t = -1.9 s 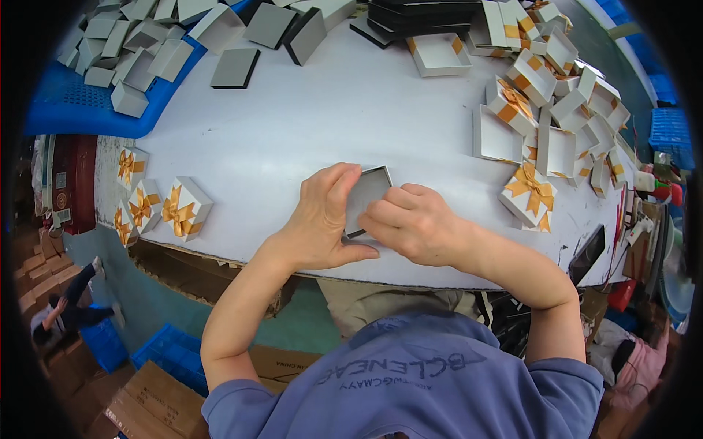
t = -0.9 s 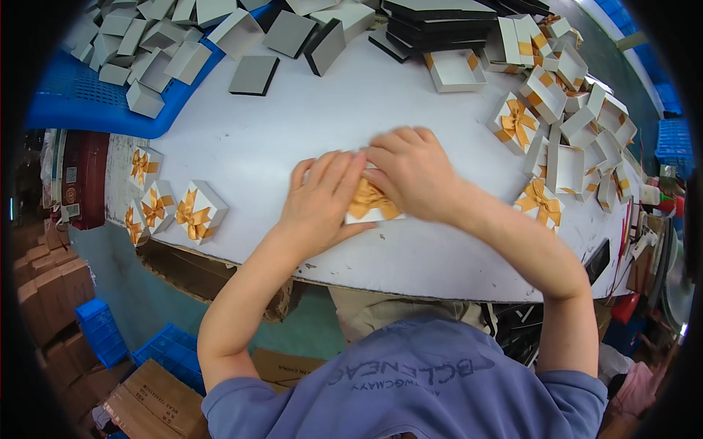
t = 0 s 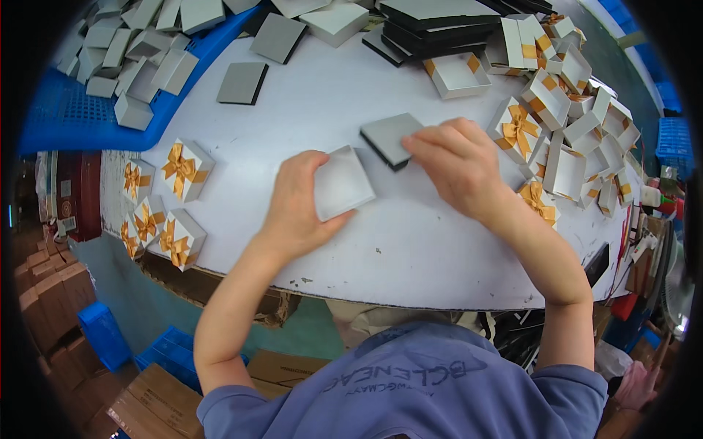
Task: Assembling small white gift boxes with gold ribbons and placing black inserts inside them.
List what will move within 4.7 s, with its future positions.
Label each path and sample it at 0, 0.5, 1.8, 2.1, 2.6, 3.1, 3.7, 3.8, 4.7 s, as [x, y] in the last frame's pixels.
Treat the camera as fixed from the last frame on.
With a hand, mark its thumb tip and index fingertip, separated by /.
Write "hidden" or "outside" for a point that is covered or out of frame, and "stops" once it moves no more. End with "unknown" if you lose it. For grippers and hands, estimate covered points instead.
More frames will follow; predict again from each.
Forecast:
white box base: [342, 183] [336, 203] hidden hidden hidden hidden hidden hidden hidden
grey and black foam insert: [393, 139] [335, 201] hidden hidden hidden hidden hidden hidden hidden
white lid with gold bow: [457, 75] [458, 67] [184, 190] stops
white box base: [175, 70] [175, 70] [167, 76] [253, 130] [371, 238] [399, 257] hidden hidden hidden
grey and black foam insert: [278, 38] [278, 38] [289, 137] [388, 142] [369, 236] hidden hidden hidden hidden
white lid with gold bow: [515, 130] [515, 130] [515, 130] [515, 130] [515, 130] [399, 227] [250, 192] [229, 187] [229, 187]
grey and black foam insert: [242, 83] [242, 83] [242, 83] [294, 108] [341, 125] [341, 125] [343, 115] [346, 130] [386, 236]
white box base: hidden hidden hidden [268, 13] [268, 13] [268, 13] [268, 13] [268, 13] [382, 234]
grey and black foam insert: hidden hidden [327, 84] [411, 109] stops
left hand: [347, 212]/[326, 152] [335, 240]/[353, 208] [174, 84]/[150, 72] [253, 167]/[237, 140] [368, 268]/[390, 238] [394, 248]/[394, 201] [262, 213]/[240, 137] [291, 85]/[256, 51] [377, 265]/[400, 237]
right hand: [422, 169]/[407, 148] [445, 106]/[445, 86] [326, 154]/[301, 136] [429, 144]/[413, 134] [441, 208]/[444, 182] [413, 256]/[406, 215] [367, 164]/[354, 114] [368, 179]/[353, 148] [451, 267]/[458, 233]

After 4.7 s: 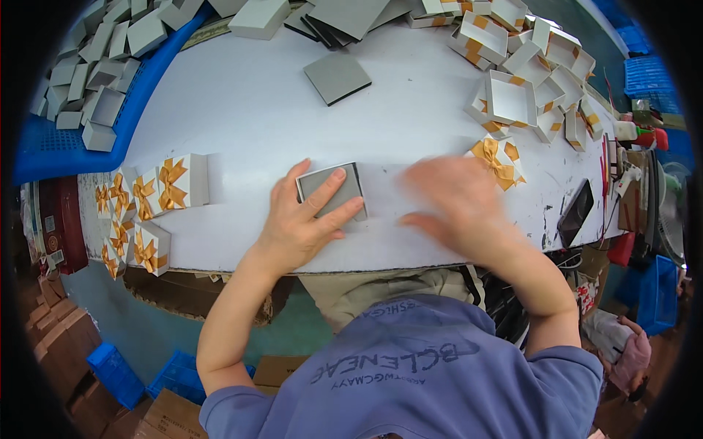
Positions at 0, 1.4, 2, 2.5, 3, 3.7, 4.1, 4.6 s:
white gift box with gold bow: [121, 240] [121, 240] [121, 240] [113, 258] hidden hidden hidden hidden
white gift box with gold bow: [151, 248] [151, 248] [137, 258] [127, 263] hidden hidden hidden hidden
white lid with gold bow: [122, 194] [122, 194] [122, 194] [105, 210] hidden hidden hidden hidden
white lid with gold bow: [146, 193] [146, 193] [132, 205] hidden hidden hidden hidden hidden
white lid with gold bow: [182, 182] [182, 182] [174, 210] [168, 273] hidden hidden hidden hidden
white box base: [333, 196] [367, 209] [191, 181] hidden hidden hidden hidden hidden
white lid with gold bow: [498, 162] [363, 186] [190, 157] hidden hidden hidden hidden hidden
white box base: [259, 16] [259, 16] [259, 16] [259, 16] [259, 16] [353, 176] [351, 172] [368, 172]
grey and black foam insert: [337, 77] [337, 77] [337, 77] [337, 77] [337, 121] [370, 162] [352, 171] [369, 174]
white lid with gold bow: [511, 99] [511, 99] [511, 99] [511, 99] [511, 99] [511, 99] [521, 93] [407, 116]
left hand: [340, 235]/[351, 197] [344, 216]/[317, 129] [194, 217]/[178, 189] [141, 189]/[115, 178] [270, 54]/[240, 18] [357, 198]/[338, 126] [343, 206]/[363, 179] [361, 210]/[333, 118]
right hand: [413, 221]/[409, 180] [387, 218]/[371, 156] [210, 202]/[195, 146] [207, 256]/[168, 216] [341, 164]/[356, 125] [393, 199]/[371, 177] [486, 128]/[494, 114] [433, 85]/[413, 80]

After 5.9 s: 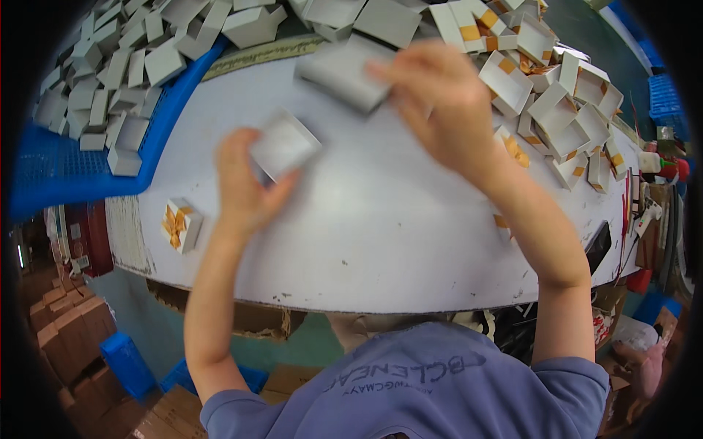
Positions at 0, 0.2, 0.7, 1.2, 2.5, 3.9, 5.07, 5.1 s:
white box base: [285, 145] [336, 226] [357, 240] [369, 247] [375, 252] hidden hidden hidden
grey and black foam insert: [346, 72] [342, 206] [360, 235] hidden hidden hidden hidden hidden
white lid with gold bow: [511, 148] [511, 148] [396, 193] [374, 220] [379, 227] [212, 214] stops
white box base: hidden [244, 32] [244, 32] [244, 32] [244, 32] [380, 223] [348, 202] [319, 200]
grey and black foam insert: hidden hidden hidden hidden [366, 59] [378, 221] hidden hidden
white lid with gold bow: [505, 82] [505, 82] [505, 82] [505, 82] [505, 82] [505, 82] [329, 202] [301, 201]
left hand: [289, 174]/[253, 127] [359, 237]/[324, 176] [360, 261]/[355, 214] [366, 242]/[368, 180] [378, 241]/[372, 176] [386, 261]/[382, 210] [321, 229]/[304, 172] [297, 226]/[277, 173]
right hand: [385, 99]/[365, 75] [371, 238]/[350, 226] [407, 221]/[393, 168] [384, 243]/[366, 214] [392, 256]/[365, 218] [401, 254]/[390, 239] [389, 142]/[373, 119] [392, 117]/[374, 92]

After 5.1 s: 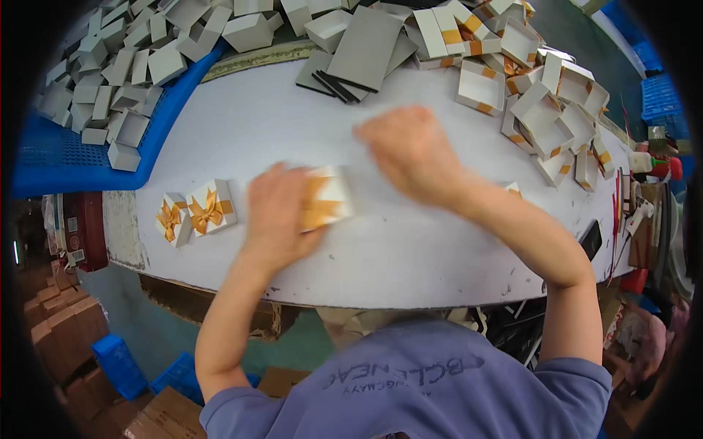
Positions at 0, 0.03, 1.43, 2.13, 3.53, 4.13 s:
white box base: [341, 200] [313, 198] hidden hidden hidden hidden
white lid with gold bow: [321, 198] [296, 195] [188, 202] stops
white box base: [248, 32] [248, 32] [356, 229] [368, 249] hidden hidden
grey and black foam insert: [358, 66] [358, 66] [355, 222] hidden hidden hidden
white lid with gold bow: [481, 87] [481, 87] [481, 87] [370, 227] [202, 196] [202, 196]
white box base: hidden hidden [242, 49] [242, 49] [340, 186] [368, 235]
grey and black foam insert: hidden hidden [426, 141] [426, 141] [414, 149] [368, 239]
white lid with gold bow: [512, 192] [512, 192] [512, 192] [512, 192] [512, 192] [500, 214]
left hand: [314, 226]/[299, 170] [291, 223]/[273, 171] [365, 261]/[376, 230] [372, 245]/[371, 182] [319, 216]/[314, 206] [368, 267]/[379, 241]
right hand: [379, 143]/[364, 121] [382, 119]/[366, 95] [432, 180]/[424, 170] [371, 204]/[372, 191] [435, 175]/[424, 154] [491, 226]/[516, 189]

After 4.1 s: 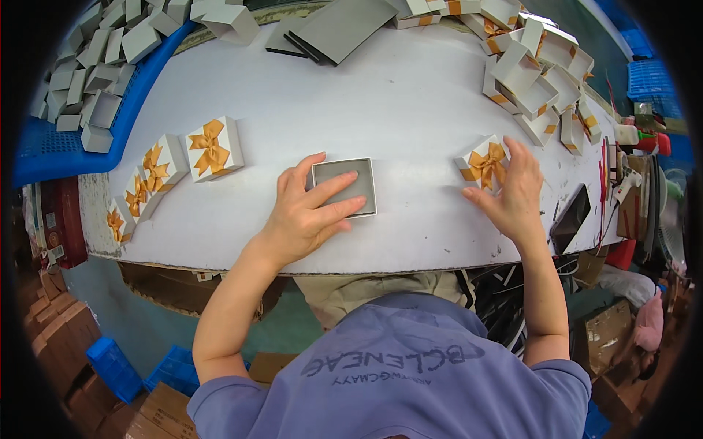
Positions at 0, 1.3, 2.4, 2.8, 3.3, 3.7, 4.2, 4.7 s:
white lid with gold bow: [484, 164] [142, 179] stops
white box base: [231, 22] [219, 8] [347, 146] [348, 177] [322, 215] hidden hidden hidden
grey and black foam insert: [332, 36] [323, 38] [348, 155] hidden hidden hidden hidden hidden
white lid with gold bow: hidden hidden [394, 81] [351, 155] [323, 189] [262, 125] [182, 123] [182, 123]
white box base: hidden hidden hidden hidden hidden [208, 0] outside [297, 177]
grey and black foam insert: hidden hidden [339, 44] [339, 44] [339, 44] [326, 49] [335, 67] [327, 140]
white box base: hidden hidden hidden hidden hidden hidden [230, 3] [256, 124]
grey and black foam insert: hidden hidden [288, 39] [288, 39] [288, 39] [288, 39] [289, 67] [291, 54]
grey and black foam insert: hidden hidden [278, 22] [278, 22] [278, 22] [278, 22] [271, 37] [281, 54]
white lid with gold ribbon: hidden hidden [451, 107] [463, 140] stops
left hand: [347, 228]/[357, 197] [232, 17]/[234, 26] [349, 193]/[325, 123] [353, 206]/[322, 110] [315, 219]/[315, 151] [264, 161]/[246, 98] [234, 11]/[206, 2] [314, 215]/[277, 155]
right hand: [476, 181]/[499, 141] [351, 50]/[336, 40] [410, 72]/[408, 70] [349, 126]/[363, 132] [343, 224]/[324, 139] [315, 79]/[308, 24] [346, 90]/[314, 48] [360, 164]/[332, 147]

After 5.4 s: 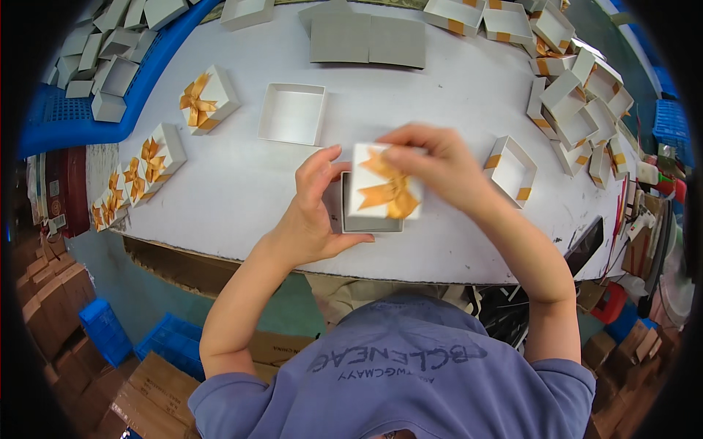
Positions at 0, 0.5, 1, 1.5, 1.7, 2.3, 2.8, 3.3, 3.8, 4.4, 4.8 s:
white box base: [369, 209] [357, 227] hidden hidden hidden hidden hidden hidden hidden hidden hidden
white lid with gold bow: [386, 181] [356, 199] [187, 184] stops
white box base: [293, 113] [293, 113] [296, 130] [346, 189] [349, 194] [332, 207] [276, 141] hidden hidden hidden hidden
grey and black foam insert: [339, 38] [339, 38] [388, 87] [354, 173] [349, 190] hidden hidden hidden hidden hidden hidden
white lid with gold bow: [454, 13] [454, 13] [454, 13] [454, 13] [454, 13] [327, 176] [257, 137] [228, 132] [228, 132] [228, 132] [204, 167]
white box base: [247, 11] [247, 11] [247, 11] [247, 11] [247, 11] [247, 11] [247, 11] [314, 53] [325, 127] [348, 156] hidden
grey and black foam insert: [324, 12] [324, 12] [324, 12] [324, 12] [324, 12] [324, 12] [335, 38] [373, 31] [324, 130] hidden hidden
white lid with gold bow: outside outside outside outside outside outside outside outside outside [345, 134] [213, 101]
grey and black foam insert: [397, 43] [397, 43] [455, 74] [464, 89] [464, 89] [464, 89] [464, 89] [464, 89] [464, 89] [464, 89] [469, 82]
left hand: [373, 237]/[340, 164] [342, 230]/[341, 165] [312, 154]/[288, 131] [359, 219]/[312, 140] [363, 236]/[370, 181] [339, 215]/[283, 139] [268, 172]/[247, 103] [314, 90]/[296, 26] [328, 171]/[345, 129] [350, 172]/[344, 97] [226, 129]/[198, 94]
right hand: [388, 157]/[383, 149] [372, 161]/[369, 138] [423, 102]/[404, 76] [400, 188]/[381, 175] [389, 218]/[370, 200] [324, 159]/[323, 146] [334, 69]/[333, 42] [413, 48]/[397, 35] outside [344, 113]/[348, 97] [461, 140]/[465, 87]

